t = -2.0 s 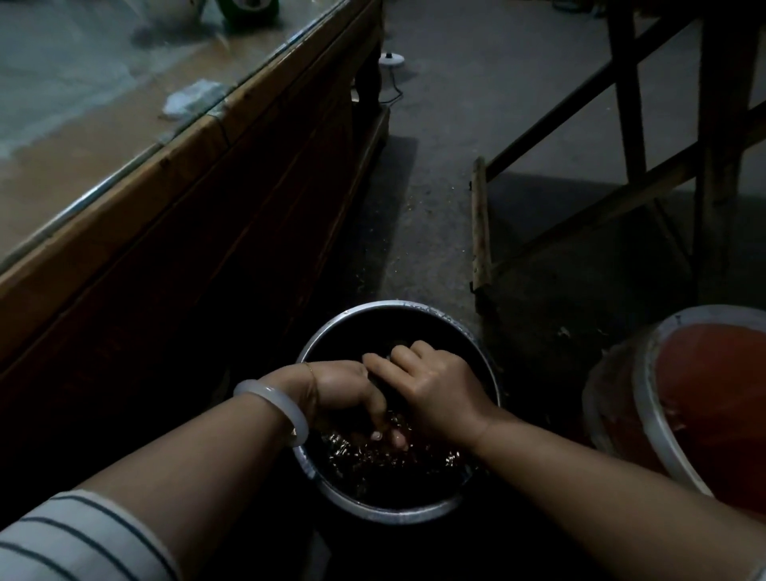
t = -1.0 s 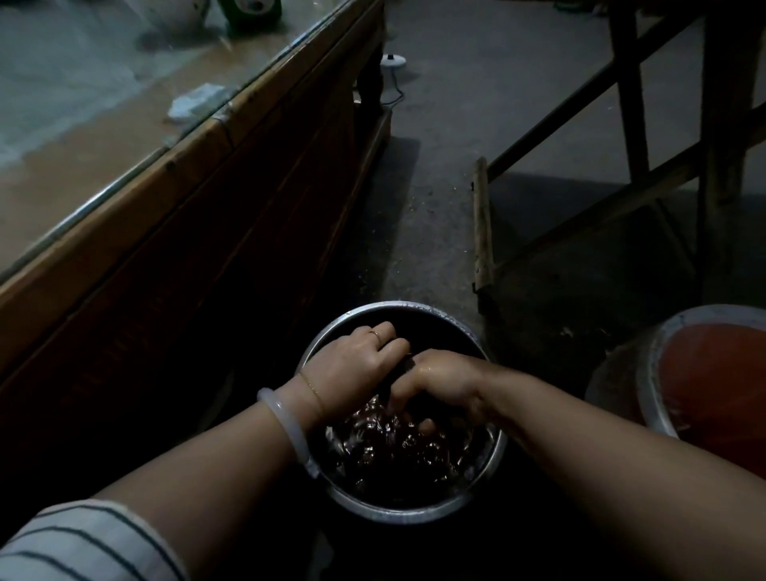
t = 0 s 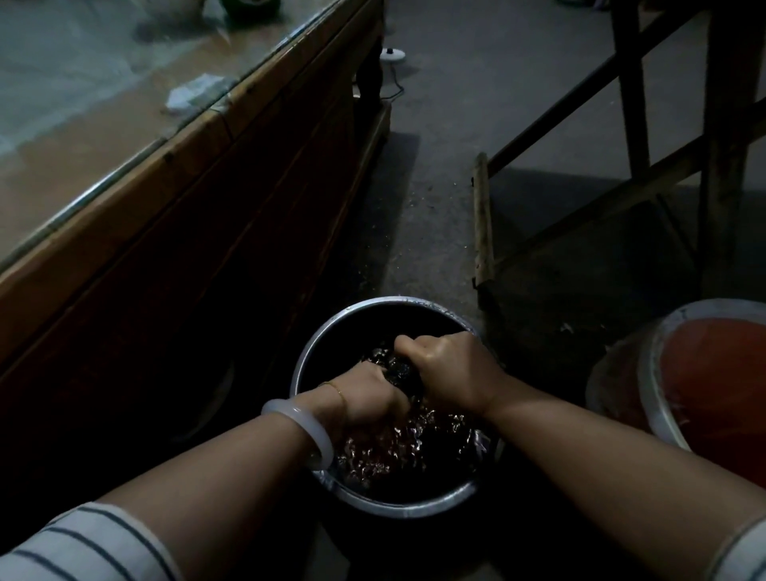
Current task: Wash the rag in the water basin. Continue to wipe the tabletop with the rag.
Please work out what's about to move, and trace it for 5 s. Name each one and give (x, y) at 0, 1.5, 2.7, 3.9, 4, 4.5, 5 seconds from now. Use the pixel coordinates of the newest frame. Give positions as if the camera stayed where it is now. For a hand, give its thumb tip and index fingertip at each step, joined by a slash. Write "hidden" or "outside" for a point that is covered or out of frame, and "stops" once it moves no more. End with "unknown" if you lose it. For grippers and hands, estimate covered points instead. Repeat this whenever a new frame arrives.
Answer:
dark gray rag: (400, 373) (358, 312) outside hidden hidden outside outside
left hand: (399, 418)/(403, 418) (332, 320)/(336, 294) outside unknown
right hand: (409, 394)/(401, 352) (373, 309)/(376, 303) outside unknown

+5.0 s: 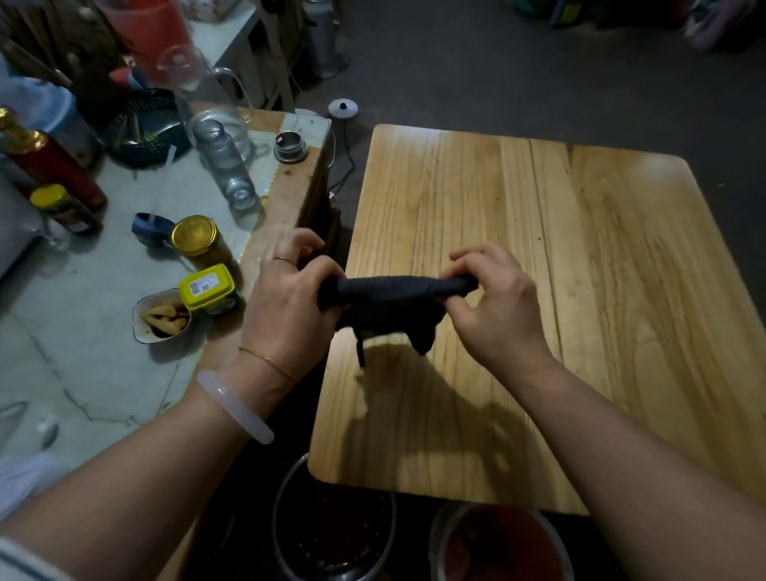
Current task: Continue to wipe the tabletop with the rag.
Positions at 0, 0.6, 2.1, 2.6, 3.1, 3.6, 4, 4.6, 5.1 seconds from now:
dark gray rag: (393, 303) (400, 411) (385, 353) (386, 315) (381, 412) (406, 378) (400, 323) (372, 401) (370, 371)
left hand: (346, 301)/(336, 282) (367, 440)/(369, 419) (322, 360)/(325, 332) (318, 381)/(319, 379) (352, 363)/(354, 353) (407, 361)/(384, 323) (388, 378)/(372, 340) (338, 355)/(329, 361) (328, 358)/(316, 358)
right hand: (450, 292)/(445, 280) (436, 437)/(434, 426) (380, 369)/(363, 343) (371, 326)/(365, 296) (363, 451)/(341, 430) (384, 412)/(366, 388) (393, 333)/(381, 305) (359, 432)/(337, 403) (356, 387)/(345, 357)

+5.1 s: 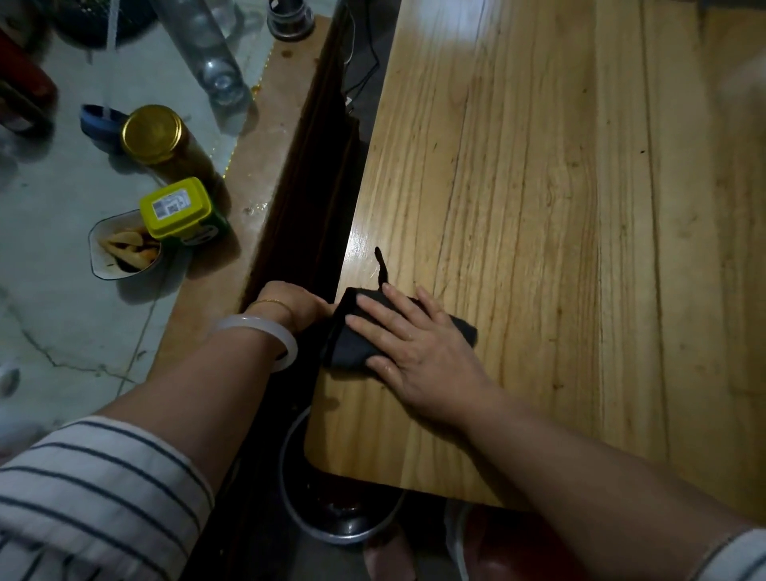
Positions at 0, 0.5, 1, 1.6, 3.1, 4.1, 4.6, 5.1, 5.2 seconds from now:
dark gray rag: (389, 332) (393, 425) (483, 251) (403, 243) (511, 169) (423, 150) (481, 124) (533, 246) (531, 228)
left hand: (334, 310)/(320, 307) (348, 306)/(331, 308) (350, 304)/(338, 317) (352, 306)/(338, 301) (453, 213)/(400, 191) (444, 228)/(397, 216) (451, 211)/(399, 186) stops
right hand: (369, 353)/(355, 311) (389, 452)/(359, 415) (468, 263)/(463, 222) (384, 262)/(363, 226) (488, 171)/(489, 133) (405, 158)/(390, 126) (465, 128)/(459, 95) (530, 274)/(504, 239) (528, 252)/(501, 222)

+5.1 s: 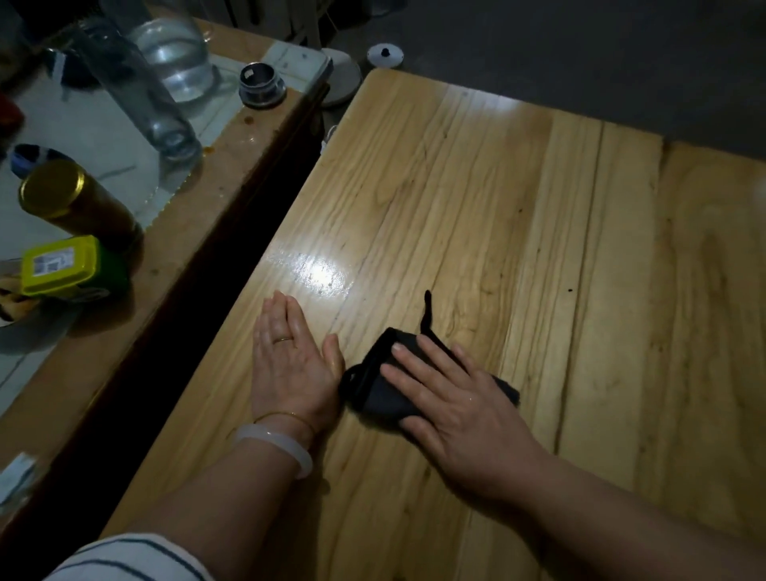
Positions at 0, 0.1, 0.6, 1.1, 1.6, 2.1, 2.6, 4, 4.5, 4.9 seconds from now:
dark gray rag: (416, 382) (419, 361) (440, 293) (381, 239) (467, 201) (365, 167) (391, 166) (456, 305) (528, 205) (516, 232)
left hand: (332, 331)/(287, 293) (332, 328)/(286, 289) (331, 338)/(287, 302) (338, 289)/(314, 263) (371, 235)/(366, 241) (372, 235)/(366, 239) (373, 235)/(367, 240) (372, 236)/(365, 240) stops
right hand: (404, 417)/(389, 366) (406, 391)/(391, 345) (415, 295)/(430, 254) (361, 246)/(357, 209) (442, 196)/(452, 162) (345, 172)/(338, 142) (372, 170)/(363, 138) (438, 324)/(434, 288) (511, 202)/(515, 168) (497, 232)/(502, 194)

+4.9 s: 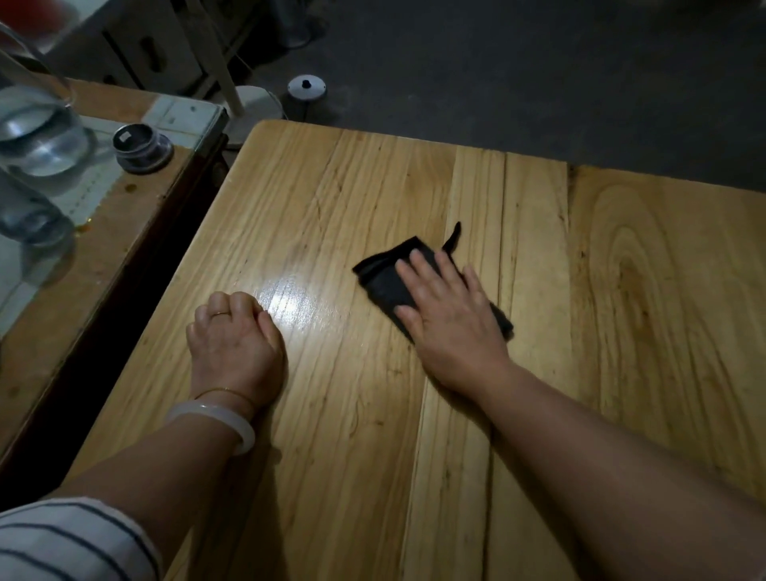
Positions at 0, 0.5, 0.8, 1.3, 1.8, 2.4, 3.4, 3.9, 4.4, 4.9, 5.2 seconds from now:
dark gray rag: (421, 296) (365, 379) (382, 273) (470, 250) (437, 435) (519, 274) (547, 267) (473, 248) (473, 200) (613, 215) (644, 258)
left hand: (262, 315)/(255, 318) (261, 313)/(258, 316) (262, 310)/(258, 315) (260, 311)/(256, 317) (259, 313)/(252, 315) (340, 293)/(324, 297) (439, 289)/(426, 296) stops
right hand: (400, 300)/(402, 254) (346, 405)/(334, 355) (366, 282)/(357, 240) (448, 247)/(458, 210) (426, 474)/(409, 412) (500, 271)/(505, 232) (534, 268)/(525, 228) (451, 250)/(454, 207) (454, 196)/(459, 163) (594, 197)/(612, 172) (623, 247)/(639, 215)

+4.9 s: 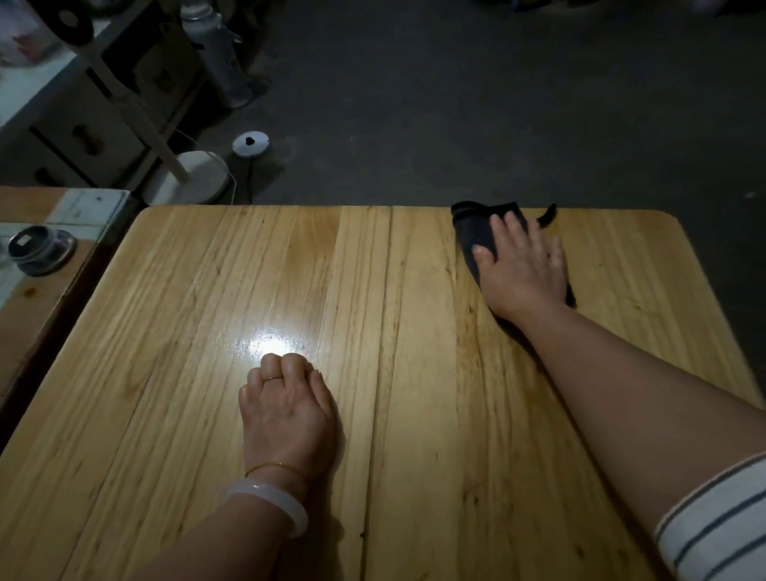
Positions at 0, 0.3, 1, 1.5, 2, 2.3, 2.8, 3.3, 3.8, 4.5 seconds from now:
dark gray rag: (505, 258) (533, 305) (460, 416) (485, 319) (398, 552) (437, 394) (468, 344) (476, 466) (579, 301) (538, 471)
left hand: (312, 375)/(309, 381) (310, 374)/(306, 378) (313, 374)/(305, 376) (308, 373)/(302, 375) (312, 372)/(307, 374) (312, 369)/(309, 373) (309, 372)/(303, 373) (309, 370)/(303, 373) (313, 374)/(301, 374) (340, 363)/(331, 367)
right hand: (480, 244)/(499, 213) (507, 298)/(524, 258) (432, 434)/(426, 370) (456, 315)/(472, 271) outside/(355, 529) (421, 415)/(405, 355) (439, 352)/(446, 302) (465, 498)/(438, 428) (556, 297)/(571, 260) (529, 500)/(500, 426)

